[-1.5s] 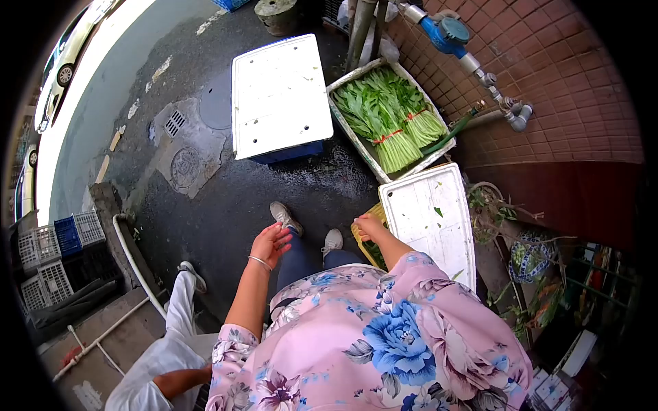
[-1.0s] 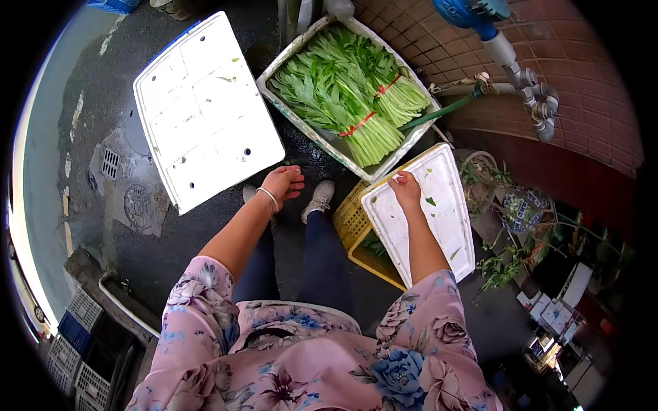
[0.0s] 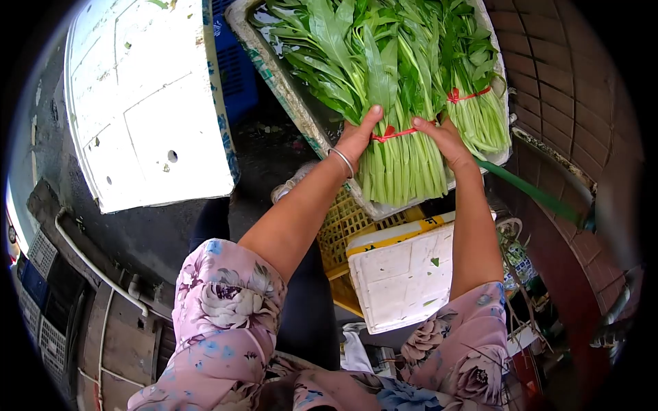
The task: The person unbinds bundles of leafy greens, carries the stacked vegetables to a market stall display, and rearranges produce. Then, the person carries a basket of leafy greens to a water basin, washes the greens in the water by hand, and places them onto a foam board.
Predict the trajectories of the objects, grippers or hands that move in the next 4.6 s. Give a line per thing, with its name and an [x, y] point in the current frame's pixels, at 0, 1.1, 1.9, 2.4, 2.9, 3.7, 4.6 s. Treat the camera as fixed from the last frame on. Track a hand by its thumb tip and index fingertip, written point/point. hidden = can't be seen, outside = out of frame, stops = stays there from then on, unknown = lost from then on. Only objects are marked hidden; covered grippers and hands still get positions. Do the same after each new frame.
large bundle of water spinach: [378, 92] hidden [95, 78] [94, 68] [94, 68] [94, 68] [107, 53]
red plastic tie: [392, 134] hidden [77, 71] [55, 102] hidden [49, 94] hidden

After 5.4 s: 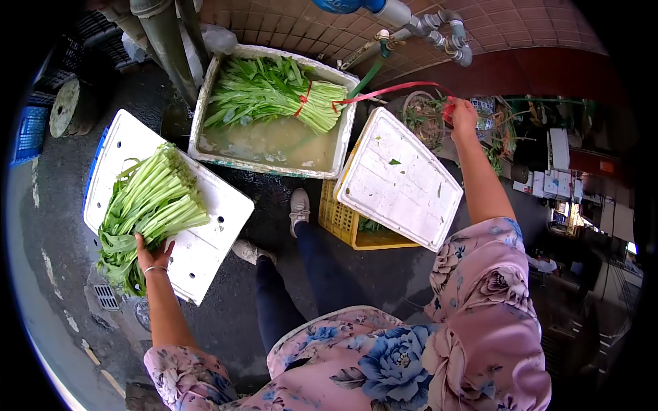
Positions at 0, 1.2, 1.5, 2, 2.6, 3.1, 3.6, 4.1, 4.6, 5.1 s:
large bundle of water spinach: [149, 211] [141, 230] [112, 216] [146, 207] [145, 203] [141, 224] [150, 204] [138, 211] [155, 212] [154, 209]
left hand: [134, 232]/[148, 230] [133, 243]/[135, 233] [121, 236]/[117, 224] [165, 220]/[163, 215] [135, 249]/[135, 224] [146, 272]/[138, 247] [135, 252]/[141, 232] [147, 265]/[141, 239] [186, 264]/[191, 244] [190, 280]/[202, 256]
right hand: [453, 98]/[449, 97] [116, 225]/[125, 211] [75, 215]/[73, 202] [109, 192]/[100, 169] [107, 172]/[108, 157] [98, 208]/[95, 202] [98, 168]/[93, 154] [169, 213]/[141, 216] [179, 231]/[160, 215] [166, 222]/[154, 200]

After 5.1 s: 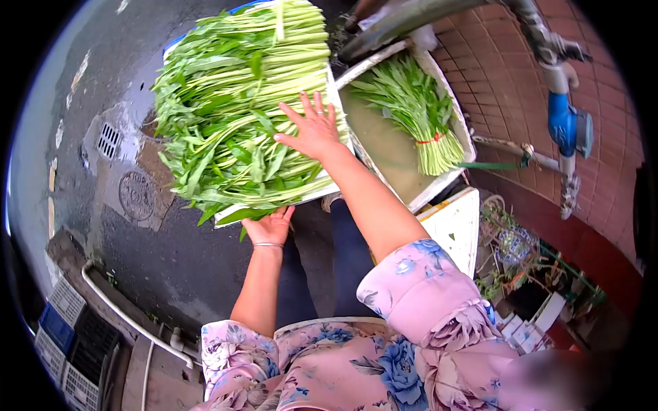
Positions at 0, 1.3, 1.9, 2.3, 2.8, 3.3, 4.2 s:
large bundle of water spinach: [252, 108] [242, 173] stops
smaller bundle of water spinach: [416, 115] [413, 135] [423, 134] [460, 154] [393, 131] [245, 112] [253, 102]
red plastic tie: [432, 139] [413, 136] [428, 128] [469, 147] [414, 208] [249, 129] [238, 123]
left hand: [241, 205]/[268, 192] [407, 132]/[393, 137] [435, 133]/[414, 138] [472, 160]/[447, 154] [413, 252]/[352, 207] [269, 129]/[255, 148] [256, 126]/[239, 129]
right hand: [278, 135]/[283, 103] [420, 134]/[420, 135] [450, 135]/[446, 140] [497, 165]/[490, 163] [478, 232]/[473, 163] [266, 93]/[253, 77] [246, 117]/[248, 118]

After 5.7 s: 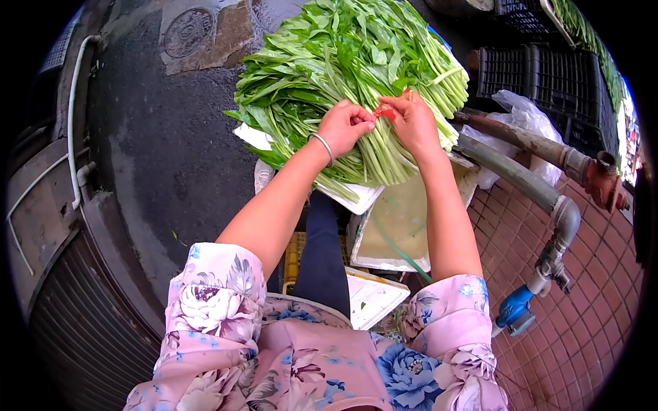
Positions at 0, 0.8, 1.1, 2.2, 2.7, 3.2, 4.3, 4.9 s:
large bundle of water spinach: [288, 118] [288, 118] [288, 118] [288, 118] [288, 118] [288, 118] [341, 118] [332, 118]
smaller bundle of water spinach: [365, 87] [365, 87] [365, 87] [363, 101] [371, 115] [354, 106] [356, 109] [344, 109]
red plastic tie: [381, 113] [359, 165] [358, 213] hidden hidden hidden hidden hidden
left hand: [374, 127]/[370, 123] [356, 185]/[352, 179] [337, 268]/[336, 264] [384, 101]/[383, 106] [374, 136]/[373, 117] [338, 149]/[321, 144] [298, 169]/[308, 167] [265, 157]/[276, 154]
right hand: [393, 112]/[384, 101] [405, 172]/[412, 146] [339, 252]/[334, 239] [403, 111]/[421, 90] [421, 109]/[428, 89] [423, 81]/[446, 63] [443, 34]/[448, 31] [435, 73]/[436, 71]

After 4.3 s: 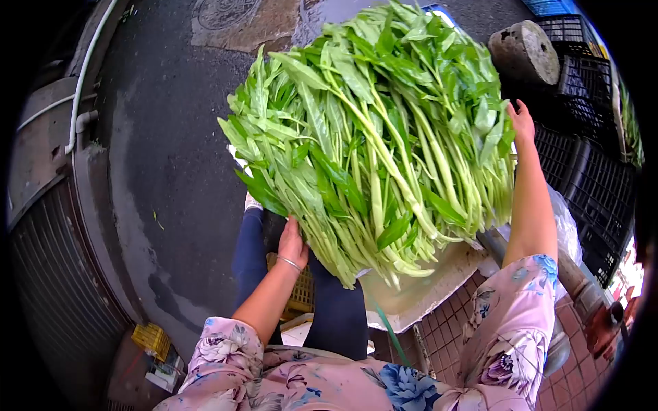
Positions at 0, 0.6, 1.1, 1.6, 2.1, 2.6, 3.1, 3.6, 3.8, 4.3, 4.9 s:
large bundle of water spinach: [360, 159] [353, 162] [319, 221] [151, 140] hidden hidden hidden hidden hidden hidden hidden
smaller bundle of water spinach: [380, 154] [368, 151] [345, 206] [311, 166] hidden hidden hidden hidden hidden hidden hidden
white foam box lid: [370, 159] [364, 164] [332, 216] [228, 152] hidden hidden hidden hidden hidden hidden hidden
left hand: [293, 213]/[305, 211] [256, 194]/[271, 191] [199, 197]/[210, 201] unknown
right hand: [508, 103]/[514, 100] [483, 143]/[483, 140] [459, 258]/[453, 258] [416, 379]/[400, 370] [614, 146]/[558, 144] unknown

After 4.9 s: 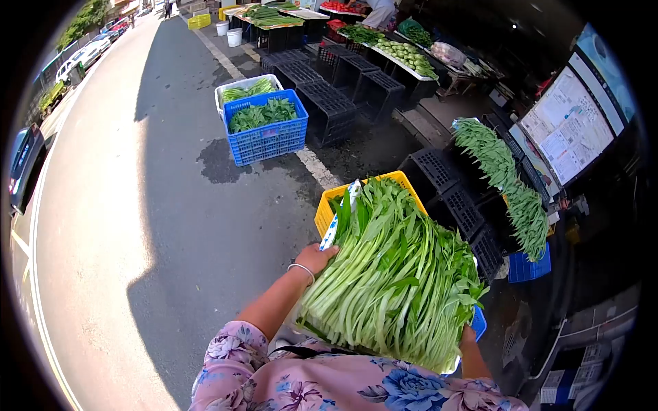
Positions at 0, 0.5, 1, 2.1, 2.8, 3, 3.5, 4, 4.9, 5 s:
large bundle of water spinach: [389, 279] [374, 173] [367, 132] [444, 68] [452, 52] [442, 48] [434, 48] [433, 48] [425, 57] [425, 57]
smaller bundle of water spinach: [398, 281] [382, 177] [372, 135] [447, 69] [453, 54] [442, 49] [433, 48] [432, 49] [423, 58] [423, 58]
white foam box lid: [391, 283] [375, 176] [366, 133] [443, 69] [453, 54] [442, 49] [434, 48] [433, 49] [424, 57] [424, 57]
left hand: [337, 247]/[330, 255] [332, 125]/[327, 134] [349, 87]/[343, 96] [429, 53]/[428, 57] [432, 44]/[433, 46] [424, 41]/[424, 43] [439, 53]/[437, 54] [453, 60]/[450, 61] [451, 71]/[450, 73] [453, 69]/[453, 71]
right hand: [466, 319]/[458, 324] [445, 247]/[440, 258] [408, 198]/[402, 213] [482, 87]/[480, 94] [473, 63]/[473, 67] [456, 51]/[457, 56] [437, 41]/[438, 44] [420, 36]/[418, 39] [425, 34]/[421, 33] [435, 33]/[433, 32]

